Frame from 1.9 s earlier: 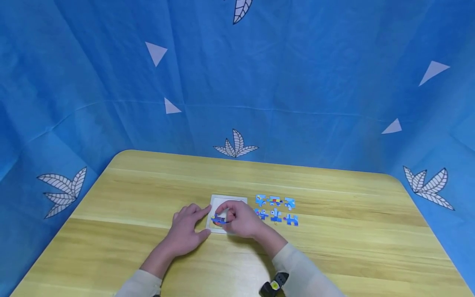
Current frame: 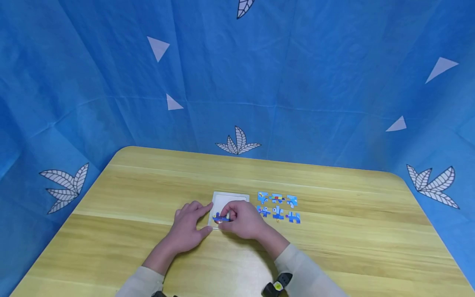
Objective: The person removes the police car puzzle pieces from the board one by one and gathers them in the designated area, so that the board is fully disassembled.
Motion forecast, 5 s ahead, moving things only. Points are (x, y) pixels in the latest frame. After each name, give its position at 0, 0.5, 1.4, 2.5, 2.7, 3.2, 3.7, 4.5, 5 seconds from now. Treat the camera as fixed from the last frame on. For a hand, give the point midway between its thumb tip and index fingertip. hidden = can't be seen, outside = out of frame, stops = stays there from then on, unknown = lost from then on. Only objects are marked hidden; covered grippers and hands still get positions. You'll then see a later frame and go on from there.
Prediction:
blue and tan corner puzzle piece: (220, 220) (220, 221) (241, 223) (262, 229) (262, 228) (261, 228) hidden hidden hidden
right hand: (221, 222) (221, 223) (246, 228) (265, 232) (265, 232) (258, 229) (237, 221) stops

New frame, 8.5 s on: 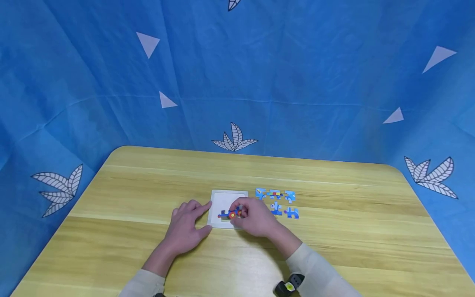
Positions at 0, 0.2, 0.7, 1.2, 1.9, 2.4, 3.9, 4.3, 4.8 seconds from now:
blue and red puzzle piece with orange headlight tab: (226, 215) (226, 215) (226, 213) (226, 213) (226, 213) (225, 214) (225, 216) (241, 218) (267, 225)
right hand: (232, 216) (232, 216) (232, 213) (232, 213) (232, 213) (232, 214) (233, 215) (247, 217) (272, 226)

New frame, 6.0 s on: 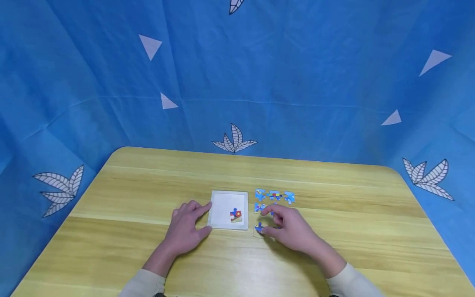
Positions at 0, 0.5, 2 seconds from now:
blue, red and tan corner puzzle piece with headlight: (236, 215) (236, 215) (276, 225)
right hand: (263, 222) (243, 214) (280, 228)

